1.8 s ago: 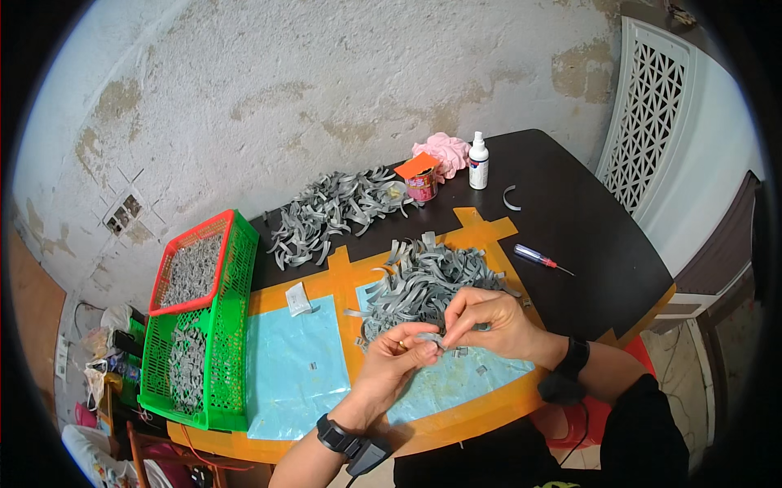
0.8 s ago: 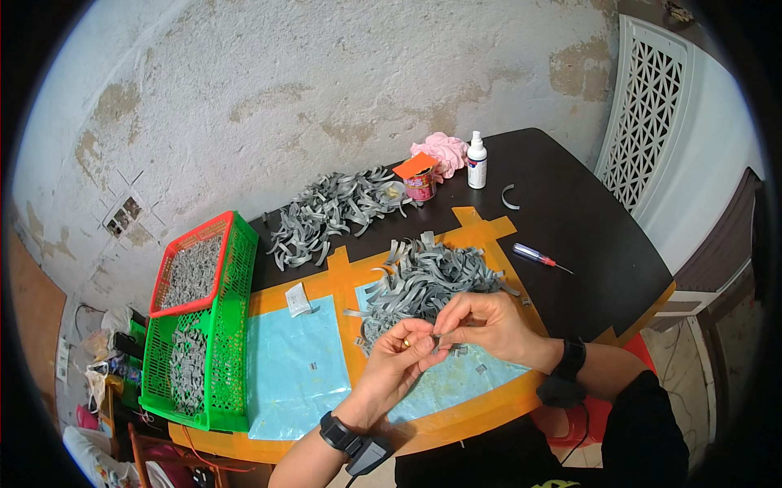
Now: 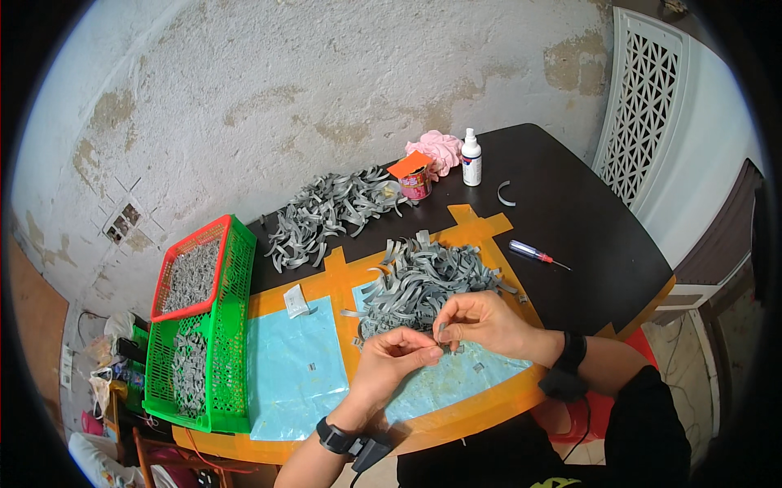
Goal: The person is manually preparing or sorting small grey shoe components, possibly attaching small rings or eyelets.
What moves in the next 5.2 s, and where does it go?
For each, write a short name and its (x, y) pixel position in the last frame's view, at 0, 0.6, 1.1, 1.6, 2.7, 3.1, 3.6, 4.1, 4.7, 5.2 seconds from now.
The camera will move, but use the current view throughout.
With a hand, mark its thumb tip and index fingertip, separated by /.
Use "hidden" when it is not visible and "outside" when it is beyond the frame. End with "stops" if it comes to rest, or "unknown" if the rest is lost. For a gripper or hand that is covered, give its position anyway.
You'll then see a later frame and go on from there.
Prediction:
small grey strap with buckle: (440, 334) (433, 344) (437, 348) (439, 351) (436, 340) (436, 334) stops
left hand: (436, 351)/(436, 347) (439, 353)/(433, 333) (440, 356)/(433, 342) (442, 358)/(436, 344) (436, 347)/(433, 336) (436, 343)/(434, 331) stops
right hand: (444, 335)/(441, 331) (450, 343)/(443, 339) (450, 347)/(442, 334) (450, 350)/(441, 336) (448, 337)/(444, 321) (448, 335)/(447, 314) (444, 333)/(443, 313) (449, 332)/(450, 313) (450, 328)/(456, 306) (450, 328)/(456, 305)

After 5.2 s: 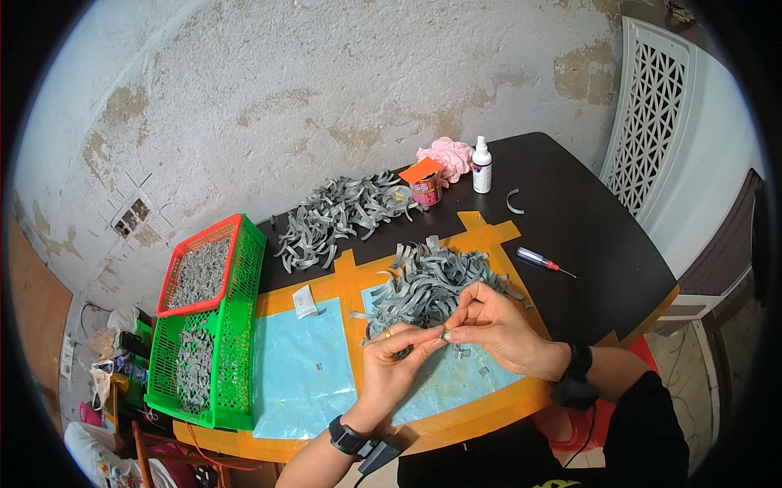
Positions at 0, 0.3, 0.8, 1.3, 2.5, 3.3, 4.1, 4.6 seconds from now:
small grey strap with buckle: (444, 334) (446, 337) (446, 338) (443, 342) (445, 351) stops
left hand: (441, 343)/(440, 330) (442, 344)/(443, 332) (446, 345)/(444, 330) (446, 349)/(445, 334) (453, 358)/(446, 344) (444, 354)/(436, 346) (441, 353)/(437, 349) (445, 359)/(441, 346)
right hand: (457, 332)/(463, 309) (458, 333)/(461, 311) (458, 334)/(462, 309) (457, 341)/(458, 309) (453, 348)/(454, 323) (453, 347)/(459, 327) (455, 349)/(450, 341) (457, 348)/(450, 340)

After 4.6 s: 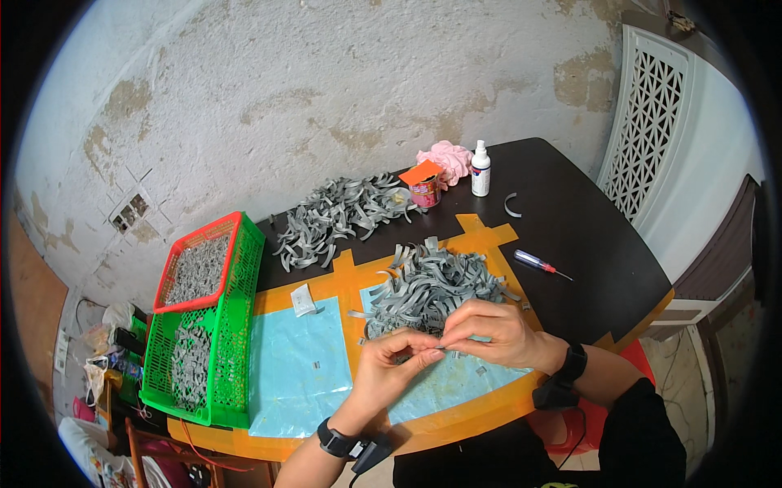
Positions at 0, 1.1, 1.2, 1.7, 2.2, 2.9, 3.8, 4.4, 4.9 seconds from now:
small grey strap: hidden hidden hidden hidden (452, 307) (448, 321) (437, 330) (440, 338) (445, 346)
small metal buckle: hidden hidden hidden hidden hidden hidden (428, 328) (438, 337) (444, 346)
left hand: (443, 357)/(439, 345) (437, 356)/(431, 359) (419, 345)/(414, 347) (173, 338)/(176, 325) (427, 341)/(433, 325) (440, 351)/(442, 341) (422, 328)/(427, 320) (431, 337)/(438, 326) (437, 346)/(444, 337)
right hand: (455, 346)/(448, 338) (451, 358)/(455, 349) (451, 352)/(456, 340) (464, 327)/(449, 325) (466, 312)/(459, 306) (458, 320)/(460, 317) (452, 333)/(444, 327) (453, 334)/(448, 330) (456, 343)/(452, 330)

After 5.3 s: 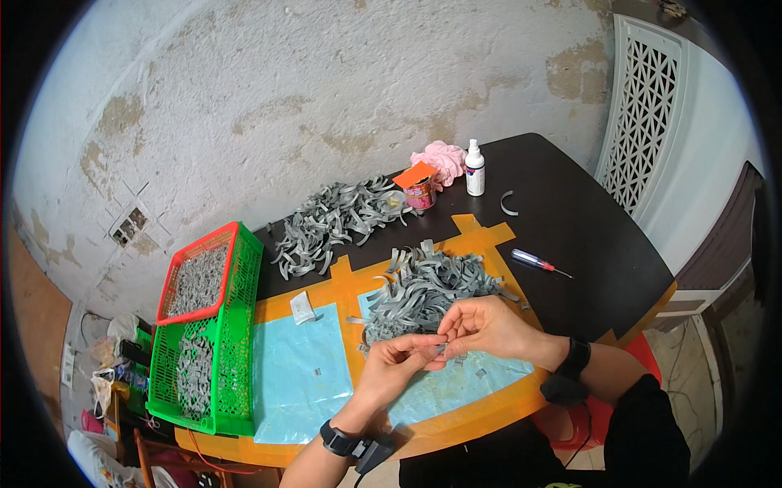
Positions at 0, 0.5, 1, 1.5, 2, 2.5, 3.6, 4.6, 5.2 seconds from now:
small grey strap: (441, 350) (447, 341) (443, 356) (445, 359) (443, 353) (436, 351) (425, 340) (444, 361) (435, 351)
right hand: (450, 355)/(444, 335) (457, 338)/(442, 332) (462, 355)/(457, 357) (460, 353)/(454, 353) (455, 351)/(451, 350) (450, 345)/(445, 350) (455, 352)/(446, 352) (454, 352)/(454, 353) (452, 351)/(444, 350)

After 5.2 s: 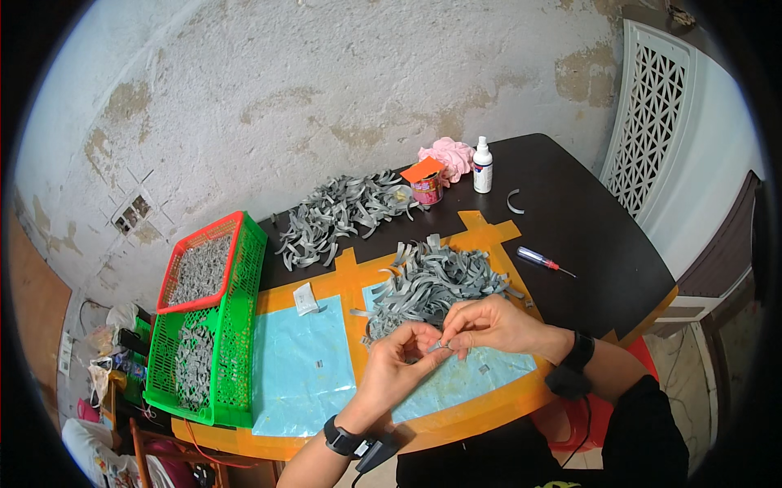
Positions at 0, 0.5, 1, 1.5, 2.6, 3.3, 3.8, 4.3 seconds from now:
right hand: (457, 345)/(448, 345) (458, 346)/(449, 336) (460, 341)/(452, 337) (455, 337)/(448, 333) (459, 334)/(453, 324) stops

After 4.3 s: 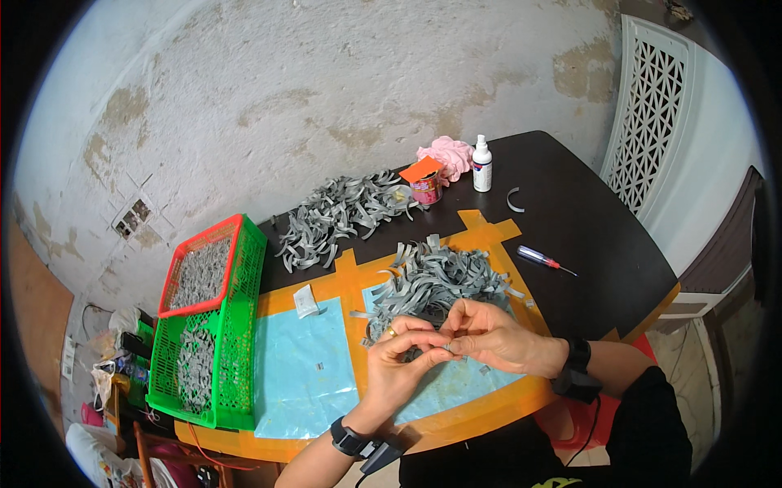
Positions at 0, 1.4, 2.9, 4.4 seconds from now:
left hand: (452, 354)/(448, 337) (444, 353)/(435, 348) (437, 346)/(436, 345) (182, 342)/(184, 342)
right hand: (458, 344)/(458, 327) (452, 350)/(448, 342) (450, 348)/(450, 346) (456, 316)/(453, 313)

